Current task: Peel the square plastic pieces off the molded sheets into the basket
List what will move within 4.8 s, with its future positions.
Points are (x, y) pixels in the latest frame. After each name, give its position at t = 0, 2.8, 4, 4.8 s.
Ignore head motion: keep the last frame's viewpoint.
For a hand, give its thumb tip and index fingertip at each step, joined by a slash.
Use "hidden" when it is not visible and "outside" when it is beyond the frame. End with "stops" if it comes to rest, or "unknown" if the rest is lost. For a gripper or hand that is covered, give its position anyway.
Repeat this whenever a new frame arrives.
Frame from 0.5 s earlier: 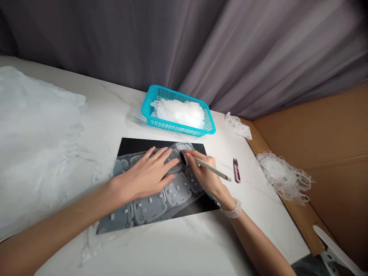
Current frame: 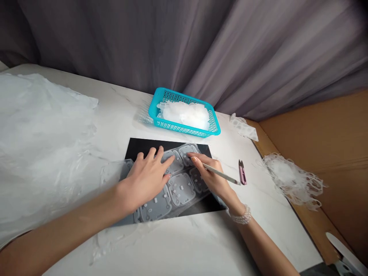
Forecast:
long metal tweezers: (216, 172) (226, 210) (220, 207) (209, 230)
translucent molded plastic sheet: (152, 190) hidden (142, 169) (142, 169)
square translucent plastic piece: (190, 154) hidden (163, 193) (163, 193)
square translucent plastic piece: (199, 181) hidden hidden (130, 198)
square translucent plastic piece: (172, 162) hidden (159, 183) (159, 183)
square translucent plastic piece: (181, 189) hidden (133, 178) (133, 178)
right hand: (193, 157)/(186, 156) (206, 185)/(214, 190) (189, 206)/(189, 209) (175, 221)/(168, 225)

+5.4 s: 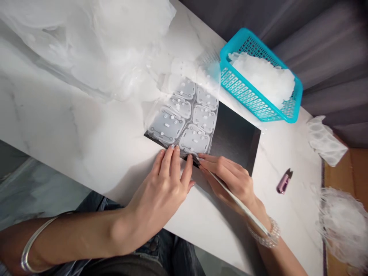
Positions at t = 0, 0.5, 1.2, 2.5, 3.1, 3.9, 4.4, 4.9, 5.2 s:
long metal tweezers: (232, 195) (241, 194) (231, 196) outside outside outside outside hidden hidden
square translucent plastic piece: (194, 141) (194, 141) (194, 141) (266, 149) (244, 161) (240, 161) (242, 157) (242, 187) (222, 177)
left hand: (190, 179)/(189, 155) (183, 183)/(189, 163) (188, 180)/(189, 160) (210, 177)/(215, 158) (231, 159)/(240, 149) (226, 157)/(239, 147) (227, 158)/(241, 143) (212, 164)/(241, 185) (219, 160)/(227, 193)
right hand: (206, 170)/(199, 166) (205, 170)/(199, 166) (203, 171)/(196, 166) (340, 166)/(358, 154) (337, 179)/(333, 161) (328, 172)/(320, 161) (329, 177)/(328, 163) (351, 208)/outside (331, 187)/(291, 181)

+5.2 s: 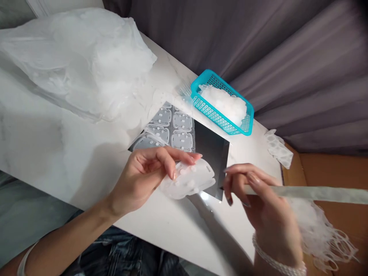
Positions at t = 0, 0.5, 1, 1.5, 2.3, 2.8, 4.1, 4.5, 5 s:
long metal tweezers: (302, 192) (302, 173) (231, 155) (201, 147) (269, 198) (243, 212) (242, 221) (220, 224) (239, 207)
translucent molded plastic sheet: (171, 126) (171, 126) (169, 127) (170, 131) (185, 134) (187, 132) stops
square translucent plastic piece: (187, 178) (212, 158) hidden hidden hidden hidden hidden hidden hidden
square translucent plastic piece: (148, 143) (152, 148) (154, 151) (161, 167) (210, 168) (210, 168) (210, 168) (210, 168) (213, 165)
left hand: (178, 163)/(177, 181) (171, 153)/(180, 146) (144, 138)/(146, 123) (157, 155)/(161, 142) (198, 195)/(204, 183) (199, 201)/(202, 179) (200, 199)/(204, 179) (194, 196)/(199, 182) (196, 198)/(201, 181)
right hand: (248, 176)/(228, 176) (230, 154)/(223, 161) unknown

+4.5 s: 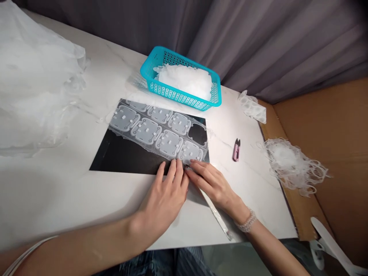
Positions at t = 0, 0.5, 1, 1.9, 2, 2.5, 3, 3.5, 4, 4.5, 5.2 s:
long metal tweezers: (210, 205) (223, 181) (275, 140) (231, 173) (229, 177) (223, 156) (260, 210) (261, 206) (269, 198) (264, 196) (258, 187)
translucent molded plastic sheet: (154, 125) (156, 126) (165, 131) stops
square translucent plastic piece: (191, 153) (192, 150) (227, 139) (183, 167) (184, 168) (187, 185) (187, 171) (191, 171) (199, 161) (191, 160) (191, 161)
square translucent plastic piece: (169, 143) (169, 143) (184, 149) (186, 155) stops
left hand: (183, 187)/(185, 171) (186, 187)/(187, 169) (191, 183)/(190, 168) (197, 165)/(194, 167) (198, 164)/(192, 168) (208, 180)/(204, 187) (203, 164)/(211, 152) (196, 155)/(206, 149) (185, 146)/(197, 155) (174, 162)/(196, 151) (179, 147)/(194, 153)
right hand: (197, 181)/(185, 173) (203, 165)/(192, 156) (257, 135)/(250, 133) (198, 156)/(216, 160) (198, 158)/(218, 163) (215, 147)/(220, 156) (206, 169)/(238, 184) (211, 163)/(235, 180) (219, 157)/(241, 175) (224, 161)/(240, 175) (210, 159)/(230, 170)

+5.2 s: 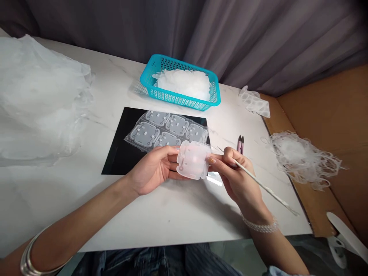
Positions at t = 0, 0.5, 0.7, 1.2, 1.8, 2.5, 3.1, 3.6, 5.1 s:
long metal tweezers: (259, 182) (262, 134) (229, 80) (227, 136) (221, 125) (185, 142) (183, 158) (169, 161) (263, 133)
translucent molded plastic sheet: (167, 132) (167, 132) (169, 136) (170, 139) (152, 158) (152, 159) (149, 159) (153, 158) (149, 163)
square translucent plastic piece: (194, 160) (229, 114) (222, 54) hidden hidden hidden hidden hidden hidden
square translucent plastic piece: (197, 133) (197, 133) (197, 133) (197, 133) (166, 137) (163, 132) (163, 132) (163, 132) (207, 133)
left hand: (180, 148)/(195, 153) (167, 132)/(174, 127) (148, 122)/(151, 112) (151, 126)/(147, 122) (120, 178)/(129, 176) (157, 159)/(164, 144) (157, 160)/(161, 144) (156, 159)/(160, 145) (159, 145)/(169, 134)
right hand: (210, 157)/(232, 167) (237, 106)/(252, 122) (223, 66)/(222, 77) (221, 134)/(225, 137) (221, 116)/(216, 120) (166, 137)/(164, 140) (166, 146)/(162, 144) (161, 148)/(154, 140) (247, 124)/(242, 118)

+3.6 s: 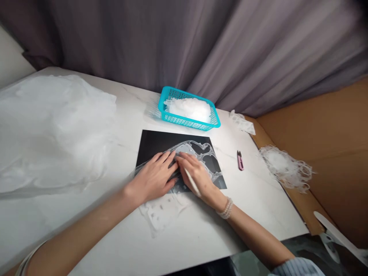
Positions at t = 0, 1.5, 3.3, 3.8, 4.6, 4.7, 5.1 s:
long metal tweezers: (190, 178) (266, 152) hidden (259, 171) (228, 201) (226, 200) (221, 218)
translucent molded plastic sheet: (174, 176) (180, 181) (174, 180) (173, 178) stops
square translucent plastic piece: (185, 151) (225, 153) hidden hidden hidden hidden hidden
left hand: (177, 177)/(178, 163) (186, 164)/(190, 154) (176, 163)/(182, 161) (185, 166)/(198, 158) (185, 191)/(193, 184) stops
right hand: (181, 166)/(173, 159) (254, 146)/(248, 141) unknown

